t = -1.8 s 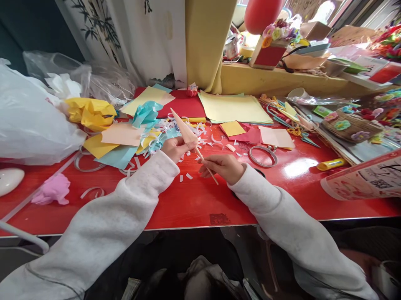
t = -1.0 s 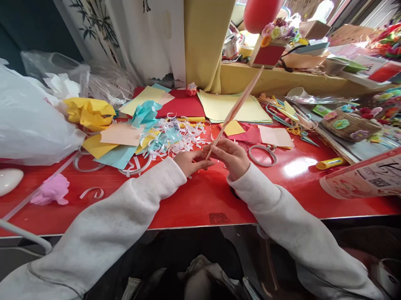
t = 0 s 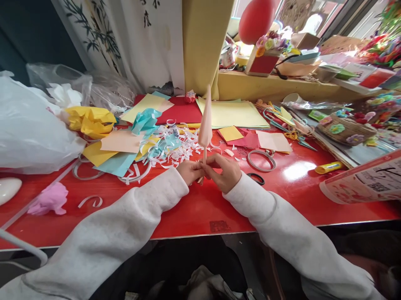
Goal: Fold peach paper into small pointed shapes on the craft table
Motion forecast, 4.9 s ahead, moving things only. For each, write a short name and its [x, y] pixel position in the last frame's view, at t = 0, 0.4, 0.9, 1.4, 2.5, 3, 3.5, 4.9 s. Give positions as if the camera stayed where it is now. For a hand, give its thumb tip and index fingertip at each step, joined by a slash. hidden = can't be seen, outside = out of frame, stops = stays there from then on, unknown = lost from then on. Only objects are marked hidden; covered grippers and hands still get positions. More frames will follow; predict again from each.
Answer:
folded peach paper with pointed tip and stem: [206, 135] [216, 130] [221, 127] [210, 132] [213, 130] [218, 131] [217, 131] [210, 138]
left hand: [213, 171]/[206, 181] [213, 170]/[212, 167] [211, 171]/[213, 165] [211, 169]/[206, 171] [204, 154]/[209, 155] [207, 156]/[206, 154] [201, 158]/[203, 153] [203, 156]/[204, 157]
right hand: [204, 166]/[202, 166] [209, 155]/[214, 158] [209, 157]/[212, 158] [204, 160]/[209, 164] [204, 157]/[202, 155] [205, 157]/[202, 156] [207, 156]/[201, 150] [200, 161]/[198, 165]

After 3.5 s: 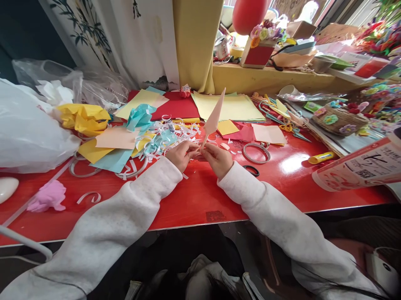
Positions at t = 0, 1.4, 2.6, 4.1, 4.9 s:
folded peach paper with pointed tip and stem: [212, 125] [204, 132] [207, 128] [204, 126] [193, 146]
left hand: [196, 152]/[199, 147] [198, 150]/[199, 151] [201, 154]/[203, 147] [205, 159]/[202, 152] [192, 140]/[194, 140]
right hand: [202, 151]/[196, 145] [196, 156]/[194, 159] [200, 152]/[199, 154] [204, 151]/[198, 142] [196, 156]/[197, 159]

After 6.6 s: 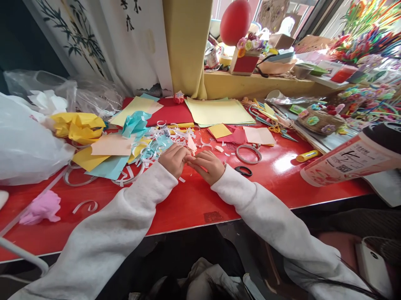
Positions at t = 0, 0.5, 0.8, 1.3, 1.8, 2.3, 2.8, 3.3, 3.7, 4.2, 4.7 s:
folded peach paper with pointed tip and stem: [192, 147] [200, 145] [200, 145] [204, 126] [193, 151] [255, 156] [268, 164] stops
left hand: [192, 154]/[188, 160] [200, 164]/[196, 165] [193, 165]/[201, 169] [197, 167]/[204, 167] [182, 138]/[179, 135] [158, 141]/[156, 132] [154, 136]/[153, 135] [177, 147]/[177, 145] [174, 143]/[166, 150] [170, 142]/[173, 135] [160, 135]/[160, 134]
right hand: [191, 163]/[189, 163] [223, 155]/[210, 152] [239, 154]/[247, 149] [208, 127]/[207, 118] [198, 155]/[190, 148] [255, 162]/[251, 154] [268, 172]/[263, 164] stops

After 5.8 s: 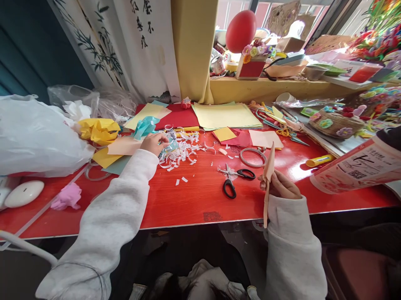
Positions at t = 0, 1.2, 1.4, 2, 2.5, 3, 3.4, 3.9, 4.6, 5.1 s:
left hand: [168, 144]/[168, 142] [166, 140]/[170, 140] [163, 141]/[169, 138] [167, 137]/[167, 140] [162, 141]/[166, 137] [161, 138]/[164, 136] [160, 139]/[165, 138] [155, 142]/[164, 135] [164, 139]/[163, 135] [165, 139]/[166, 138]

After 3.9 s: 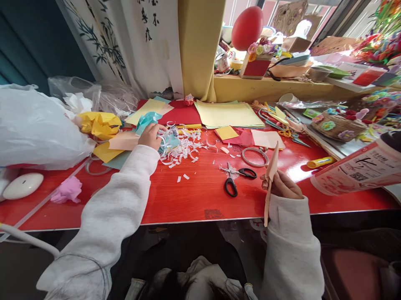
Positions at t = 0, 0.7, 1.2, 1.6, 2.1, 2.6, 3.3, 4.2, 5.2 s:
left hand: [157, 138]/[167, 131] [167, 135]/[165, 131] [167, 135]/[168, 134] [169, 139]/[170, 136] [169, 138]/[171, 138] [164, 139]/[171, 136] [166, 139]/[169, 136] [164, 145]/[171, 146] [157, 124]/[155, 125]

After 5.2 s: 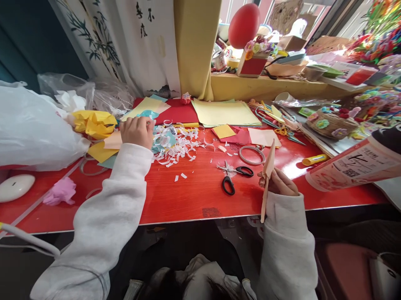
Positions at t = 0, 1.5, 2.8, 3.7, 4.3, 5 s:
folded peach paper with pointed tip and stem: [269, 167] [285, 163] [188, 124] [212, 114] [208, 116] [195, 125]
thin roll of tape: [252, 155] [254, 155] [187, 136] [193, 131] [193, 131] [185, 129]
left hand: [154, 122]/[151, 124] [245, 160]/[251, 157] [183, 129]/[183, 124] [179, 120]/[186, 127] [180, 129]/[183, 113] [181, 127]/[184, 117]
right hand: [271, 173]/[266, 166] [286, 168]/[281, 168] [186, 140]/[188, 137] [203, 128]/[207, 129] [202, 128]/[200, 128] [192, 142]/[194, 142]

